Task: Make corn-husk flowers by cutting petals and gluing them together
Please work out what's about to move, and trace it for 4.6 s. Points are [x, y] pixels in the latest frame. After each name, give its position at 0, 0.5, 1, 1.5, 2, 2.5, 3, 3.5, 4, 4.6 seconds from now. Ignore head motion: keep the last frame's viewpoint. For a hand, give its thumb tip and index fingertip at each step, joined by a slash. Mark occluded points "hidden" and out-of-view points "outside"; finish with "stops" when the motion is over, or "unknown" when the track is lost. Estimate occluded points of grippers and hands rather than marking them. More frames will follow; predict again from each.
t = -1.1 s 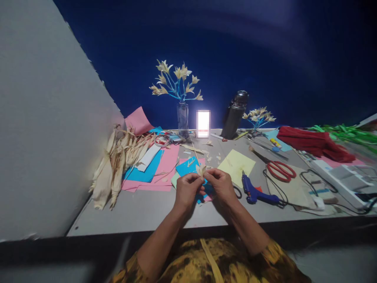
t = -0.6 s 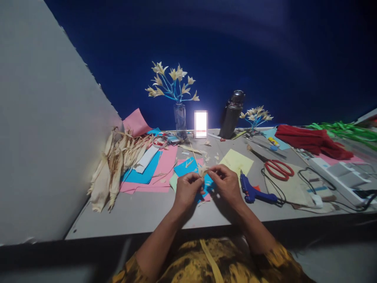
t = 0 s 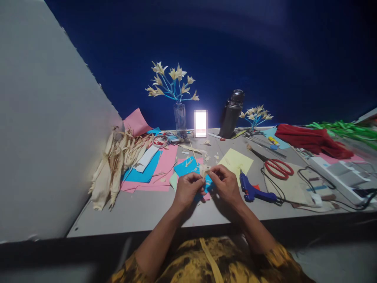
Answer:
right hand: [209, 172]/[210, 175] [210, 174]/[210, 175] [209, 176]/[210, 179] [211, 178]/[211, 181] [209, 178]/[210, 180] [208, 179]/[208, 183] [207, 180]/[205, 179] [208, 179]/[208, 183] stops

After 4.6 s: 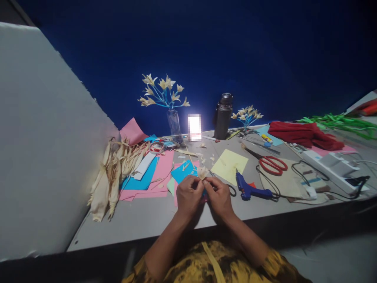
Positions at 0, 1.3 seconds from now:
right hand: [205, 182]/[201, 184] [212, 173]/[212, 179]

